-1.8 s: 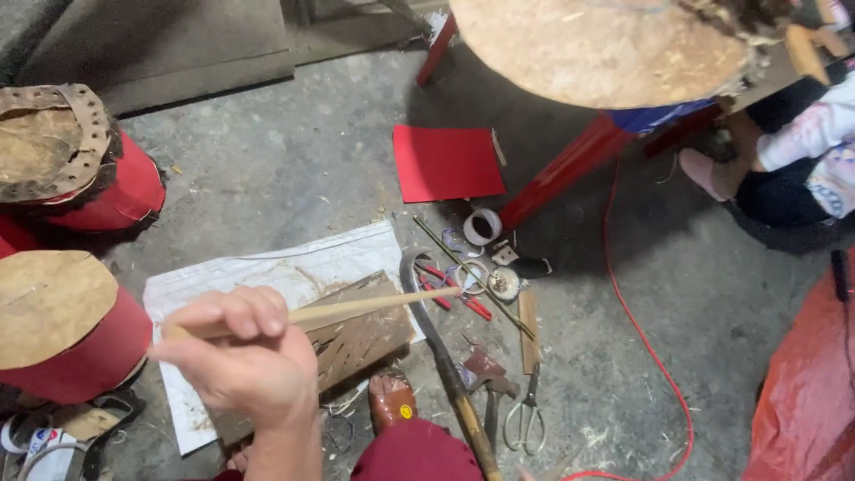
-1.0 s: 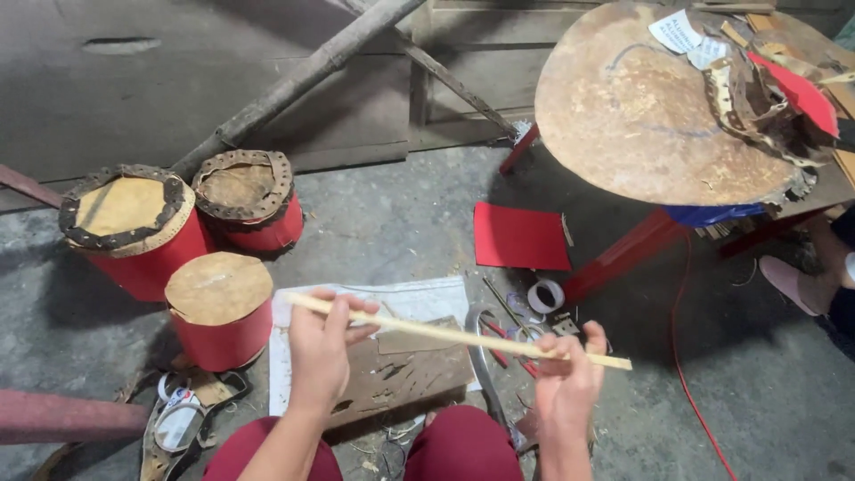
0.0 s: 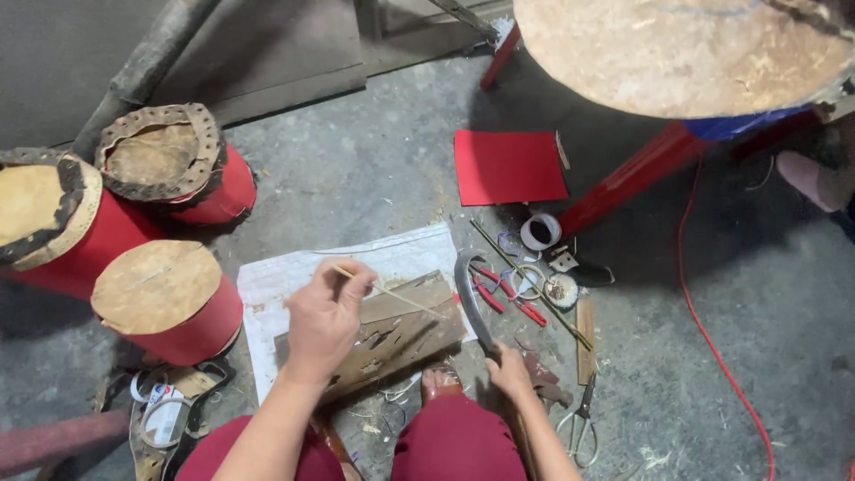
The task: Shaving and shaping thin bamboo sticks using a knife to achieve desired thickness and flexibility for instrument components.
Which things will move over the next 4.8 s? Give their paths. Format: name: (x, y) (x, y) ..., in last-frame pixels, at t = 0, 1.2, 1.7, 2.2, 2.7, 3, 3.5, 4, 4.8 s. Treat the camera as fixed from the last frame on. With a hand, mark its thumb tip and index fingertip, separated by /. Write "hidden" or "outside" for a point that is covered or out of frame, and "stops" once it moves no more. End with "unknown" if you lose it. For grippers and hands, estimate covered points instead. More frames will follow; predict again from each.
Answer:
thin bamboo stick: (394, 294) (460, 287) (480, 298) (486, 286) (488, 288) (491, 297) (480, 301) (479, 305) (469, 302)
curved knife with wooden handle: (486, 341) (500, 352) (464, 359) (490, 339) (477, 342) (468, 355) (468, 355) (450, 362) (468, 351)
left hand: (368, 275)/(370, 280) (441, 291)/(438, 269) (446, 296)/(436, 308) (465, 306)/(449, 313) (473, 314)/(465, 325) (467, 316)/(459, 327) (447, 325)/(445, 332) (436, 317)/(426, 324) (436, 328)/(426, 334)
right hand: (486, 360)/(492, 339) (505, 400)/(493, 387) (495, 412)/(482, 377) (517, 405)/(509, 371) (507, 413)/(499, 378) (494, 411)/(484, 375) (492, 407)/(477, 405) (492, 426)/(480, 390) (496, 422)/(490, 386)

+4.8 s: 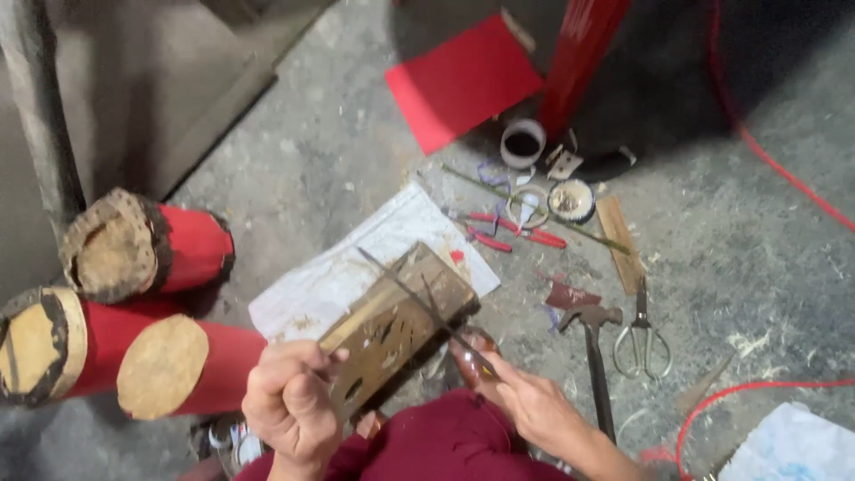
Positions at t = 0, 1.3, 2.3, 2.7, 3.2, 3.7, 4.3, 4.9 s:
thin bamboo stick: (354, 321) (343, 315) (342, 315) (300, 321) (314, 212) (437, 304) (430, 291) (254, 269)
curved knife with wooden handle: (448, 327) (430, 307) (449, 301) (519, 292) (470, 315) (433, 354) stops
left hand: (298, 382)/(314, 379) (247, 391)/(260, 393) (215, 388)/(229, 395) (110, 417)/(121, 419) (184, 385)/(161, 374) (281, 365)/(289, 356) (359, 361)/(364, 387) (265, 354)/(282, 346)
right hand: (502, 389)/(487, 352) (462, 348)/(443, 311) (466, 329)/(462, 302) (522, 319)/(519, 339) (490, 341)/(490, 316) (457, 258)/(442, 253) (400, 306)/(384, 278) (462, 357)/(468, 333)

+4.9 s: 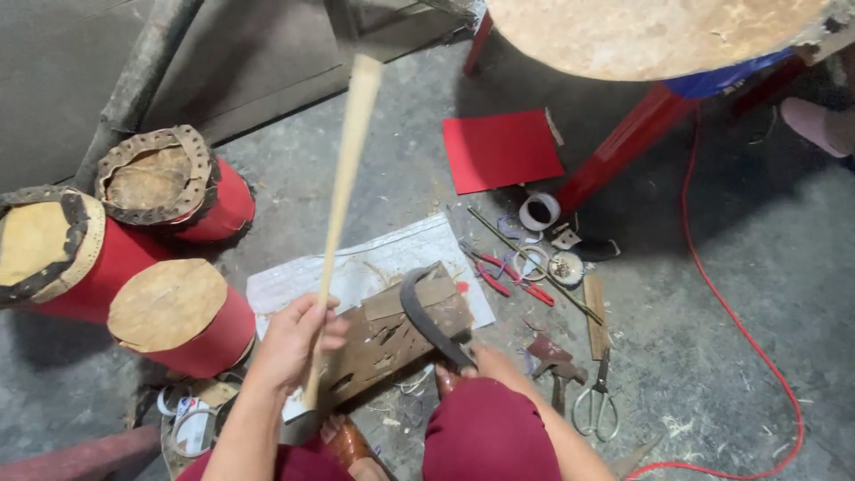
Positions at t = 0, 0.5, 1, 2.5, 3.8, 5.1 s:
thin bamboo stick: (337, 230) (346, 218) (245, 171) (429, 344) (390, 373) (387, 384)
curved knife with wooden handle: (452, 350) (452, 350) (452, 350) (383, 462) (391, 447) (388, 450)
left hand: (320, 306)/(333, 305) (394, 279)/(408, 281) (301, 251)/(312, 252) (338, 421)/(324, 441) (307, 452)/(319, 471) (324, 439)/(311, 473)
right hand: (460, 372)/(466, 353) (412, 296)/(385, 281) (447, 314)/(445, 333) (386, 454)/(363, 446) (377, 439)/(369, 391) (385, 447)/(375, 386)

